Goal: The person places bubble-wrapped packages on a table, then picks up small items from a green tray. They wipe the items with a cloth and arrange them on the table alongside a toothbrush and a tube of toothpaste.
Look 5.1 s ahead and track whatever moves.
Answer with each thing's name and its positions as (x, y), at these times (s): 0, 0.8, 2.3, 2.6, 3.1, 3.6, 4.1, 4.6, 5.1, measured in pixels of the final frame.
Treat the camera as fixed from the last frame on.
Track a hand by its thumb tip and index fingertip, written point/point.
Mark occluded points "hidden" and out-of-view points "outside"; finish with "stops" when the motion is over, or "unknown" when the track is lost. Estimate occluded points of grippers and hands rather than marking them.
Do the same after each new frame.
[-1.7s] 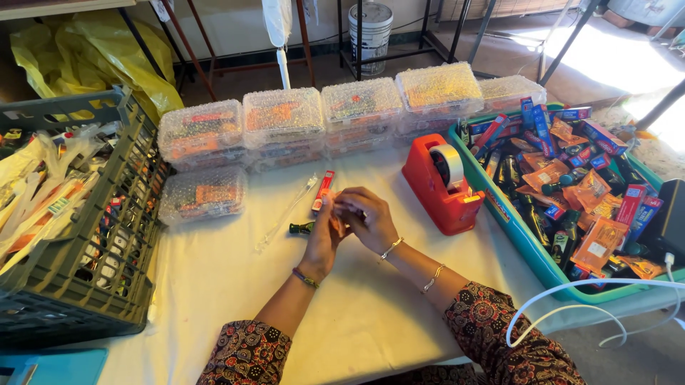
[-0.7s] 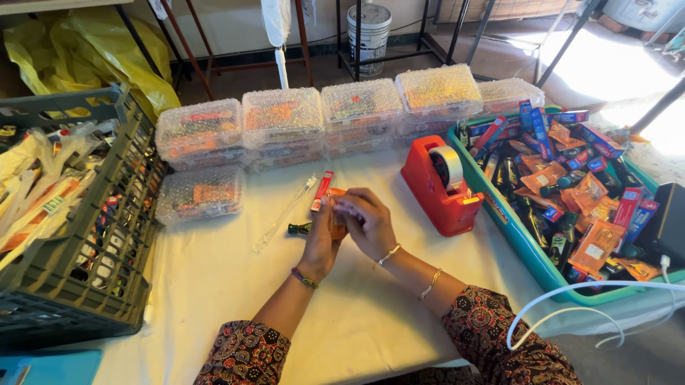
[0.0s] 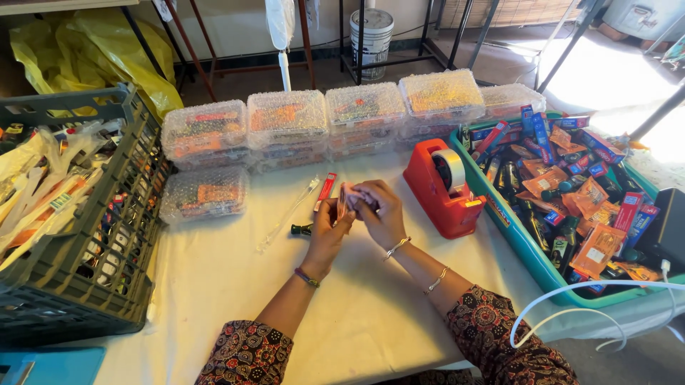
orange sachet: (341, 203) (322, 203) (346, 200) (348, 202) (345, 209) (335, 204) (358, 195) stops
small dark green bottle: (303, 230) (303, 230) (303, 230) (303, 230) (303, 230) (303, 230) (327, 232) (329, 238) (332, 237)
small pink patterned cloth: (361, 197) (340, 228) (350, 212) (370, 200) (363, 203) (356, 202) (378, 197) (337, 224) hidden
left hand: (344, 208)/(345, 206) (313, 201)/(332, 198) (340, 207)/(350, 200) (348, 215)/(349, 201) (337, 208)/(328, 223) (331, 205)/(324, 218) (334, 245)/(326, 220) (306, 201)/(345, 203) (307, 206)/(340, 201)
right hand: (359, 201)/(355, 188) (335, 230)/(330, 215) (352, 216)/(343, 202) (366, 193)/(365, 185) (356, 203)/(350, 193) (349, 208)/(345, 194) (375, 192)/(371, 190) (337, 227)/(330, 218) (336, 230)/(329, 219)

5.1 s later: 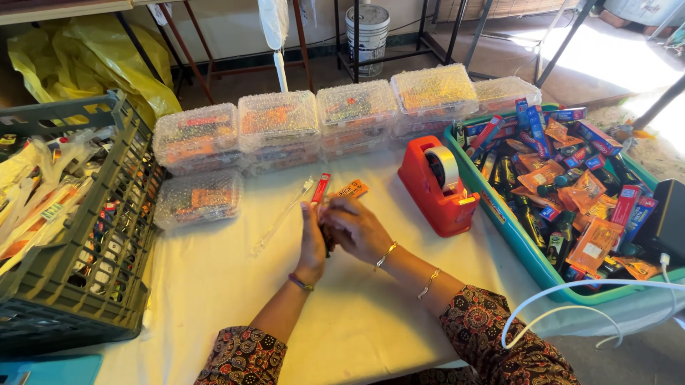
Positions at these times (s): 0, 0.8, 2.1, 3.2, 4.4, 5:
small dark green bottle: (326, 235) (324, 227) (324, 220) (339, 222) (330, 220) (331, 220)
small pink patterned cloth: hidden hidden (339, 208) (363, 199) (346, 216) (341, 222)
left hand: (301, 205)/(336, 199) (309, 203)/(322, 201) (299, 199)/(333, 196) (350, 222)/(343, 207) (321, 211)/(318, 224) (323, 210)/(320, 225)
right hand: (331, 228)/(323, 217) (334, 220)/(328, 211) (338, 212)/(332, 199) (359, 186)/(356, 183) (343, 215)/(342, 209) (344, 223)/(338, 215)

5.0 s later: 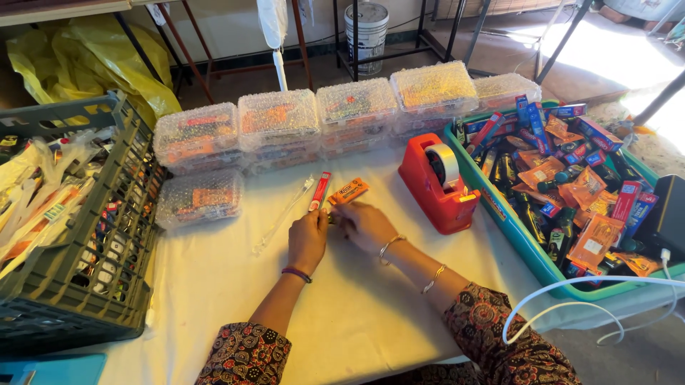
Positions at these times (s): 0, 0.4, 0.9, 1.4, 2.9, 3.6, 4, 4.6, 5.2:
small red and blue toothpaste box: (320, 191) (320, 191) (320, 191) (320, 191) (320, 191) (335, 201) (321, 207) (335, 205) (339, 207)
small pink patterned cloth: (342, 220) (359, 219) (361, 215) (361, 209) (366, 196) (365, 196) (344, 208) (361, 212) (364, 215)
left hand: (325, 208)/(322, 223) (330, 211)/(329, 216) (331, 212)/(331, 215) (334, 216)/(332, 204) (327, 217)/(322, 208) (331, 211)/(321, 185) (330, 213)/(318, 189) (333, 205)/(317, 192) (345, 212)/(338, 196)
right hand: (345, 221)/(339, 214) (359, 210)/(353, 205) (364, 207)/(356, 204) (362, 204)/(356, 196) (364, 193)/(362, 184) (355, 195)/(354, 180) (343, 208)/(336, 192) (352, 213)/(352, 200) (413, 180)/(417, 176)

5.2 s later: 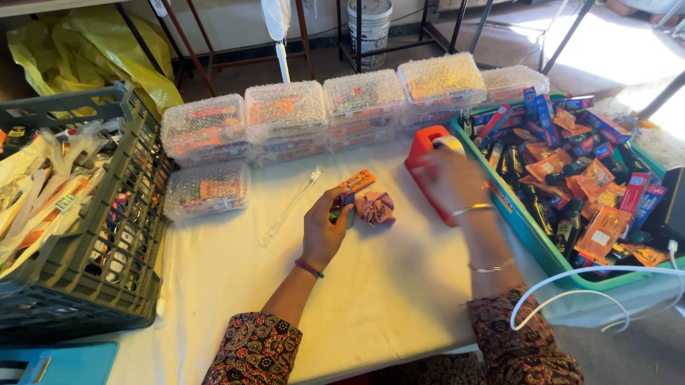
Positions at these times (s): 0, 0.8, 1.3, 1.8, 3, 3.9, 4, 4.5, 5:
small red and blue toothpaste box: (346, 200) (335, 192) (335, 194) (333, 193) (339, 196) (347, 199) stops
left hand: (351, 205)/(345, 189) (339, 198)/(331, 183) (341, 199)/(333, 182) (339, 199)/(332, 181) (341, 201)/(330, 183) (347, 207)/(342, 188) (344, 206)/(341, 187) (347, 209)/(342, 188) (350, 209)/(346, 193)
right hand: (419, 173)/(423, 169) (480, 180)/(489, 158) (480, 191)/(482, 169) (478, 190)/(489, 178) (403, 191)/(416, 178) (363, 192)/(382, 186) (360, 194)/(381, 190) (354, 197)/(378, 194) (353, 201)/(374, 201)

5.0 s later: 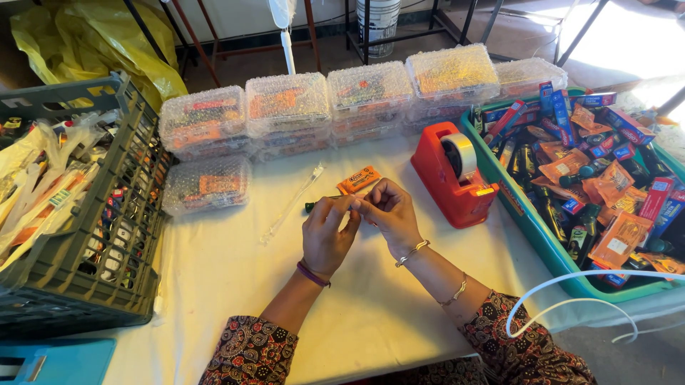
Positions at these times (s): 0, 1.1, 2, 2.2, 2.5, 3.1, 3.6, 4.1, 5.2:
small red and blue toothpaste box: (351, 203) (344, 200) (345, 199) (343, 200) (346, 203) (352, 207) (348, 208) (336, 205) (330, 190)
small pink patterned cloth: (376, 211) (376, 211) (376, 211) (376, 211) (376, 211) (374, 213) (370, 188) (357, 206) (349, 204)
left hand: (355, 210)/(351, 194) (357, 208)/(346, 187) (359, 209)/(337, 192) (356, 209)/(335, 193) (358, 213)/(340, 193) (359, 213)/(358, 187) (336, 193)/(340, 187) (324, 198)/(326, 183) (341, 195)/(338, 191)
right hand: (357, 201)/(380, 202) (363, 203)/(367, 194) (356, 209)/(359, 189) (355, 209)/(354, 193) (352, 216)/(356, 197) (360, 212)/(359, 206) (382, 206)/(377, 184) (360, 218)/(357, 193) (341, 216)/(352, 211)

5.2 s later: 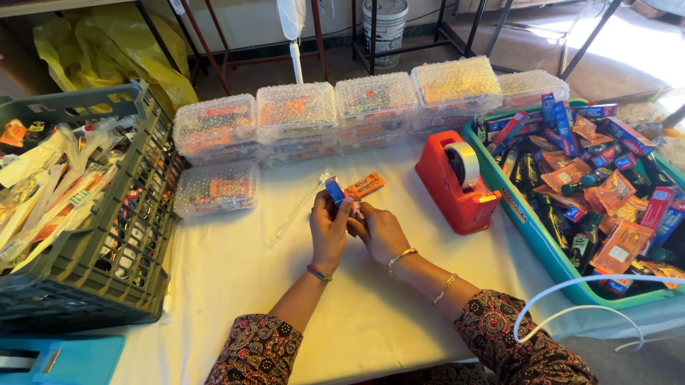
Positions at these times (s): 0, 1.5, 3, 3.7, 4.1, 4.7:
small dark green bottle: (321, 206) (321, 206) (343, 210) (362, 210) (347, 204) (361, 200)
small red and blue toothpaste box: (336, 194) (357, 219) (372, 225) stops
small pink patterned cloth: (354, 207) (376, 204) (397, 194) (400, 179) (391, 185) (379, 193)
left hand: (347, 199)/(344, 195) (377, 223)/(371, 217) (355, 209)/(350, 192) (371, 215)/(371, 208) (357, 211)/(357, 202) (360, 210)/(357, 200)
right hand: (346, 220)/(357, 216) (369, 199)/(377, 198) (399, 179)/(401, 190) (376, 185)/(381, 186) (356, 200)/(355, 191) (376, 186)/(375, 180)

